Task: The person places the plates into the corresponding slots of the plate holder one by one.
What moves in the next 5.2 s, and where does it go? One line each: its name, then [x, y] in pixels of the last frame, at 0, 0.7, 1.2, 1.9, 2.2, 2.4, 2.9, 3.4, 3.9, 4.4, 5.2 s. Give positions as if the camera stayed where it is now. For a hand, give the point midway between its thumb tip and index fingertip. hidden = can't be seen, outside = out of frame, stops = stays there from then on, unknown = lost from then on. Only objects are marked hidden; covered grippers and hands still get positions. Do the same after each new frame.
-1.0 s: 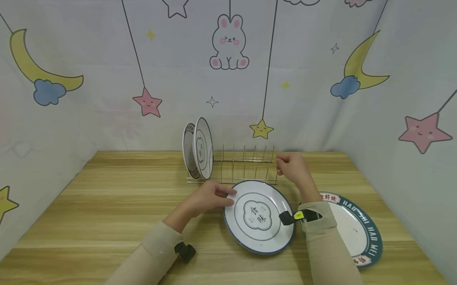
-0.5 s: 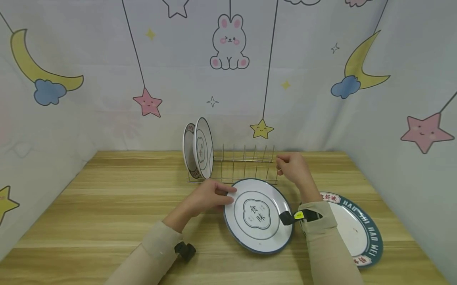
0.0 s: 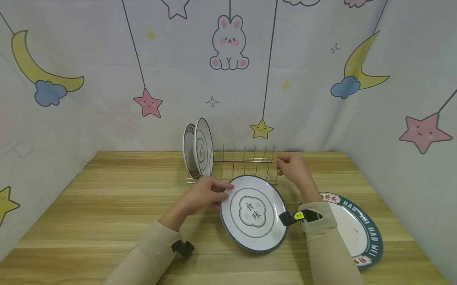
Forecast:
white plate with thin blue rim and flower emblem: [253, 214] [245, 204] [241, 192] [234, 171] [230, 164] [227, 163] [219, 163] [209, 158] [205, 155] [201, 153] [198, 152]
left hand: [228, 192] [221, 181] [216, 173] [206, 160] [202, 156] [198, 153] [188, 146] [177, 142] [175, 142] stops

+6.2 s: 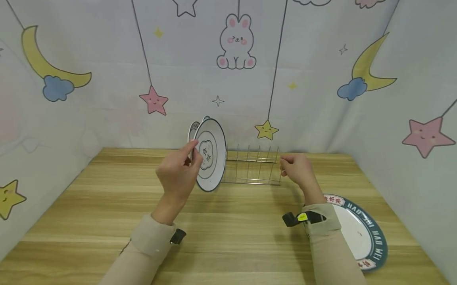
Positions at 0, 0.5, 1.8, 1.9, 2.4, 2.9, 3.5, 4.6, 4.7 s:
white plate with thin blue rim and flower emblem: [209, 154] [214, 160] [214, 157] [214, 156] [216, 153] [218, 151] [220, 147] stops
left hand: [192, 145] [200, 149] [203, 146] [204, 146] [206, 146] [210, 152] [212, 158] [208, 155] [205, 153]

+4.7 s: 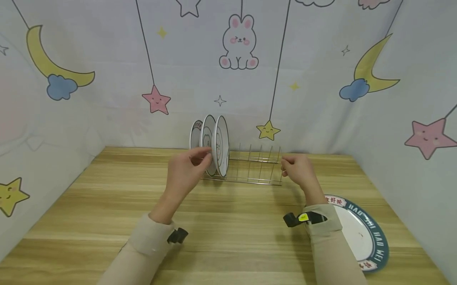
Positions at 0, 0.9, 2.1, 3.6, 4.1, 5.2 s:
metal wire plate rack: [239, 165] [238, 166] [237, 168] [236, 171] stops
left hand: [207, 153] [187, 144] [185, 158] [185, 161] stops
right hand: [276, 160] [276, 163] [278, 167] [281, 168] [277, 169] [278, 161]

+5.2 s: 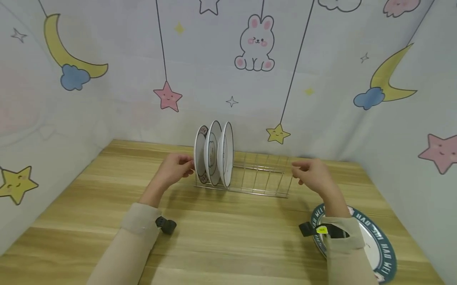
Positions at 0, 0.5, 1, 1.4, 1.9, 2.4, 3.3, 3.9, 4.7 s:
plate with wide teal lettered rim: [359, 240] [359, 240] [359, 240] [359, 240] [359, 240] [359, 240] [349, 237] [348, 233] [347, 227]
right hand: [288, 166] [297, 173] [308, 185] [310, 197] [311, 205] [310, 214] [303, 219] [302, 223] [305, 223]

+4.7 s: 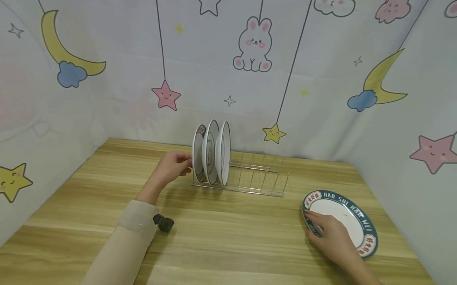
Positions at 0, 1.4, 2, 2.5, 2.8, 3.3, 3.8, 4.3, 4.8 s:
plate with wide teal lettered rim: [340, 224] [345, 212] [340, 207] [333, 203] [336, 202] [325, 196] [321, 188] [313, 179] [306, 170]
right hand: [300, 220] [321, 207] [320, 206] [315, 191] [323, 184] [324, 174] [322, 165] [317, 155] [312, 148]

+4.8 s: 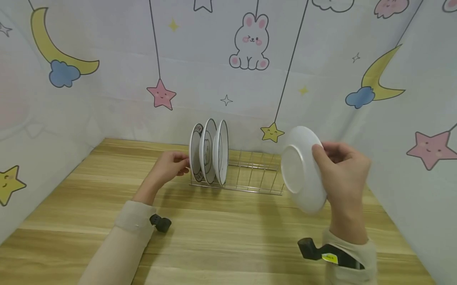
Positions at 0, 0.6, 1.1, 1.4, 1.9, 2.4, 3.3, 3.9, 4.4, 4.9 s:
plate with wide teal lettered rim: [304, 169] [285, 161] [269, 154] [263, 153] [252, 152] [248, 154] [241, 157] [240, 159] [238, 160] [236, 157]
right hand: [310, 147] [292, 139] [277, 133] [270, 133] [259, 134] [252, 135] [242, 139] [241, 141] [236, 142] [232, 143]

